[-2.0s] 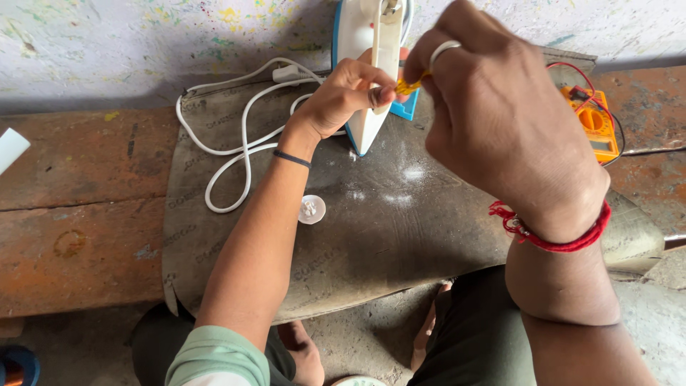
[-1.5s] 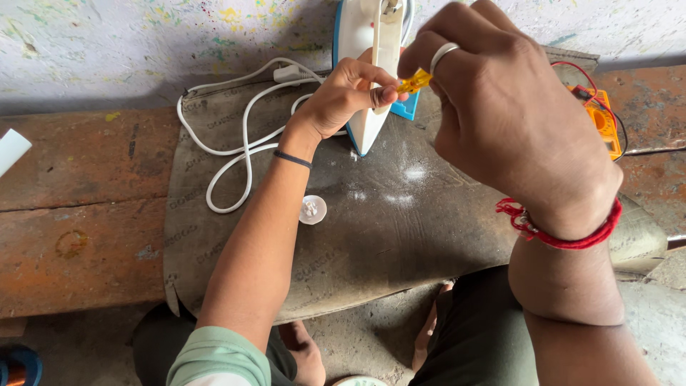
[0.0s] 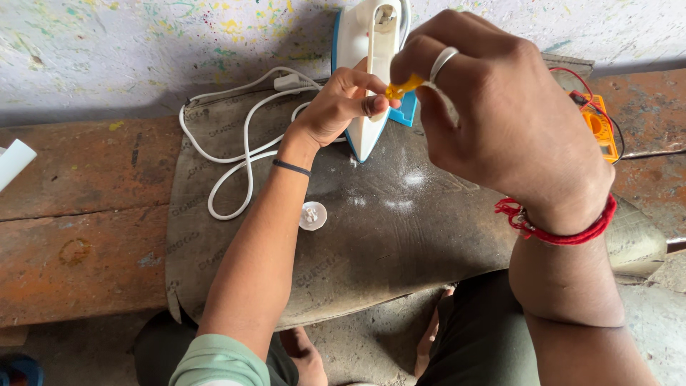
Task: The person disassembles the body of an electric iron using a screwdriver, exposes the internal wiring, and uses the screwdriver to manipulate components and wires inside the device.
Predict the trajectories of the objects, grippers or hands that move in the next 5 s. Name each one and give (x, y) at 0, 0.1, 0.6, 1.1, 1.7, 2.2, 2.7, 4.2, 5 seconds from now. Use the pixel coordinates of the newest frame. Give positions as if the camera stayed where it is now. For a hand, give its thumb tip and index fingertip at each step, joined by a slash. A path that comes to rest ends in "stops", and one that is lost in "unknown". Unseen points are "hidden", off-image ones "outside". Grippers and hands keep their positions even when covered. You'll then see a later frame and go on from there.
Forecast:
yellow screwdriver: (401, 89) (410, 75) (414, 82) (408, 81) (409, 85) (410, 96) (407, 86) (453, 180) (455, 199)
left hand: (388, 104)/(393, 107) (386, 102)/(392, 108) (391, 106)/(389, 111) (394, 105)/(390, 111) (387, 109)/(386, 105) (390, 110)/(389, 104) (379, 86)/(401, 78) (380, 91)/(392, 82) (368, 55)/(389, 29)
right hand: (418, 90)/(407, 70) (411, 95)/(419, 49) (408, 76)/(433, 37) (411, 64)/(439, 50) (410, 77)/(434, 34) (436, 93)/(408, 89) (433, 71)/(426, 66) (461, 144)/(482, 150) (383, 109)/(383, 107)

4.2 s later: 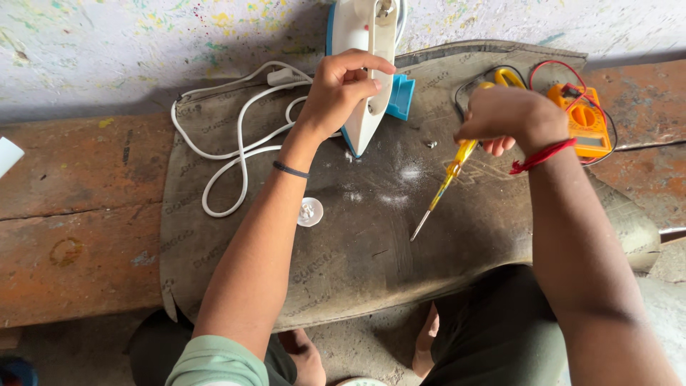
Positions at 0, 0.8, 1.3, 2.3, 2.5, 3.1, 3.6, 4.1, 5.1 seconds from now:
white and blue electric iron: (362, 64) (368, 65) (368, 66) (364, 65) (368, 64) (379, 73) (373, 82) (376, 78) (358, 73)
yellow screwdriver: (450, 175) (455, 193) stops
left hand: (376, 86)/(389, 77) (365, 50)/(386, 23) (367, 50)/(386, 23) (332, 69)/(327, 88) (352, 65)/(340, 65) (336, 64)/(350, 73) (345, 59)/(365, 82) (356, 82)/(362, 44) (342, 61)/(352, 49)
right hand: (459, 138)/(479, 145) (381, 104)/(380, 103) (380, 97)/(393, 104) (380, 102)/(382, 104) (382, 104)/(379, 105) (389, 103)/(384, 104) (406, 97)/(403, 103) (423, 68)/(415, 78) (428, 59)/(421, 89)

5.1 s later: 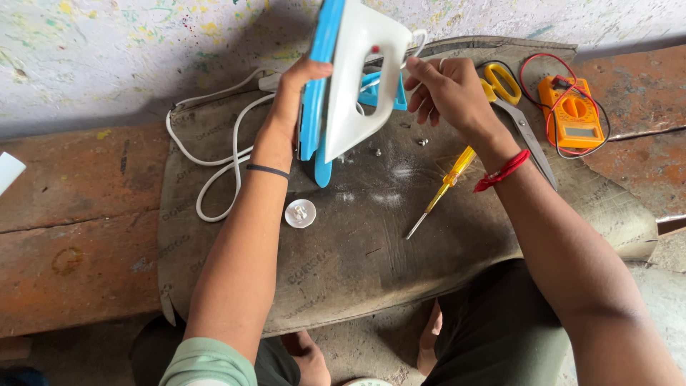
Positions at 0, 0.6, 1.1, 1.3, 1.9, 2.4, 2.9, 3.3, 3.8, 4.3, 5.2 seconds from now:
white and blue electric iron: (345, 77) (356, 81) (384, 86) (385, 95) (393, 92) (395, 74) (385, 91) (356, 131) (358, 166) (348, 144) (344, 118)
left hand: (327, 67)/(339, 55) (324, 77)/(345, 74) (362, 89)/(357, 63) (360, 85)/(358, 65) (371, 111)/(352, 46) (358, 142)/(357, 19) (322, 112)/(361, 35) (288, 93)/(367, 39) (354, 87)/(388, 36) (267, 50)/(294, 48) (276, 34)/(266, 40)
right hand: (412, 61)/(409, 90) (403, 62)/(398, 73) (427, 52)/(404, 60) (426, 52)/(397, 60) (425, 58)/(407, 61) (426, 79)/(418, 66) (414, 97)/(417, 81) (376, 115)/(378, 81) (359, 90)/(383, 63) (365, 100)/(358, 83) (390, 68)/(366, 84)

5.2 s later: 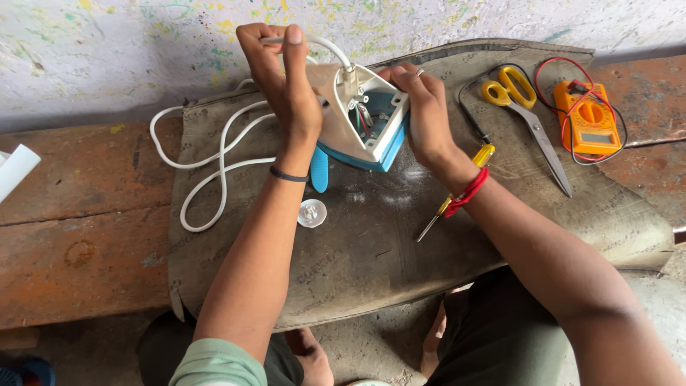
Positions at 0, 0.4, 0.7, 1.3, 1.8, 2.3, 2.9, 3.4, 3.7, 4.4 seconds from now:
white and blue electric iron: (356, 118) (366, 115) (365, 110) (359, 111) (361, 112) (355, 104) (358, 114) (351, 107) (350, 105) (349, 101)
yellow screwdriver: (452, 195) (452, 195) (452, 195) (452, 195) (452, 195) (443, 188) (576, 21) (427, 57) (394, 68) (385, 70)
left hand: (293, 34)/(281, 39) (374, 54)/(348, 30) (351, 46)/(335, 22) (360, 44)/(327, 7) (337, 48)/(317, 24) (313, 43)/(290, 22) (327, 53)/(306, 25) (304, 48)/(284, 26) (302, 44)/(285, 26) (296, 43)/(280, 25)
right hand: (403, 70)/(378, 85) (414, 63)/(398, 85) (413, 58)/(396, 84) (378, 96)/(382, 82) (449, 110)/(476, 120) (441, 152)/(449, 131) (629, 39)/outside (491, 54)/(522, 19) (463, 57)/(509, 24) (457, 37)/(515, 22)

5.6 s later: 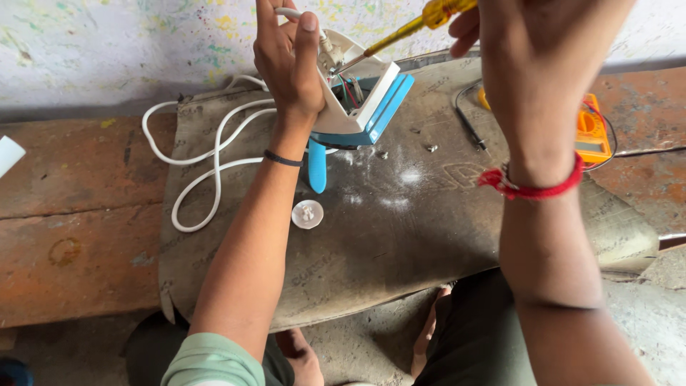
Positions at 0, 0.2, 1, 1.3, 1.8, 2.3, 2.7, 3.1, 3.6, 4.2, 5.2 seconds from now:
white and blue electric iron: (352, 91) (367, 95) (362, 79) (356, 84) (356, 89) (359, 95) (344, 82) (347, 82) (351, 89) (353, 91) (354, 95)
yellow screwdriver: (437, 13) outside outside outside outside outside outside (457, 11) (471, 0) (470, 11) (486, 11)
left hand: (308, 19)/outside (355, 15)/(333, 4) outside (322, 1)/outside (324, 4)/(311, 6) (329, 11)/(313, 12) outside/(292, 3) (301, 1)/(292, 1) (311, 8)/(299, 12) (313, 10)/(301, 13) (321, 16)/(305, 19)
right hand: outside outside outside outside outside outside outside outside/(531, 8) outside outside outside

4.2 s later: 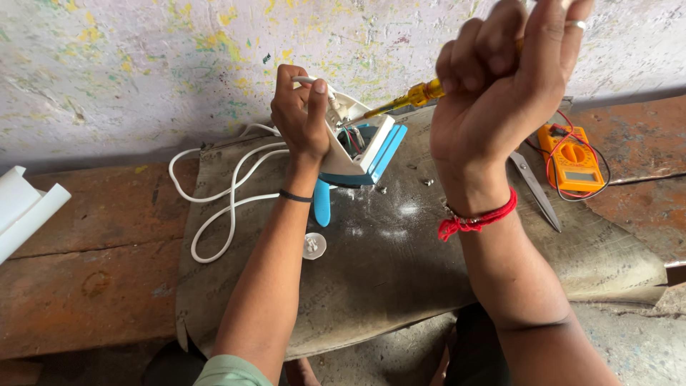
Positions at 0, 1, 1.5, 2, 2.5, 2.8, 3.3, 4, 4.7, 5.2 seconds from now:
yellow screwdriver: (429, 91) (426, 101) (433, 101) (438, 108) (439, 111) (436, 109) (432, 115) (427, 130) (432, 124) (430, 124)
left hand: (319, 81)/(310, 82) (326, 85)/(313, 85) (314, 82)/(306, 81) (319, 84)/(310, 83) (322, 84)/(311, 82) (319, 80)/(310, 81) (322, 80)/(312, 84) (335, 85)/(321, 91) stops
right hand: (556, 3)/(519, 29) (487, 32)/(451, 77) (429, 73)/(439, 93) (441, 114)/(436, 99) (457, 103)/(472, 80) (453, 98)/(449, 83) (434, 121)/(431, 115) (433, 124)/(444, 136) (447, 113)/(456, 118) (453, 125)/(482, 132)

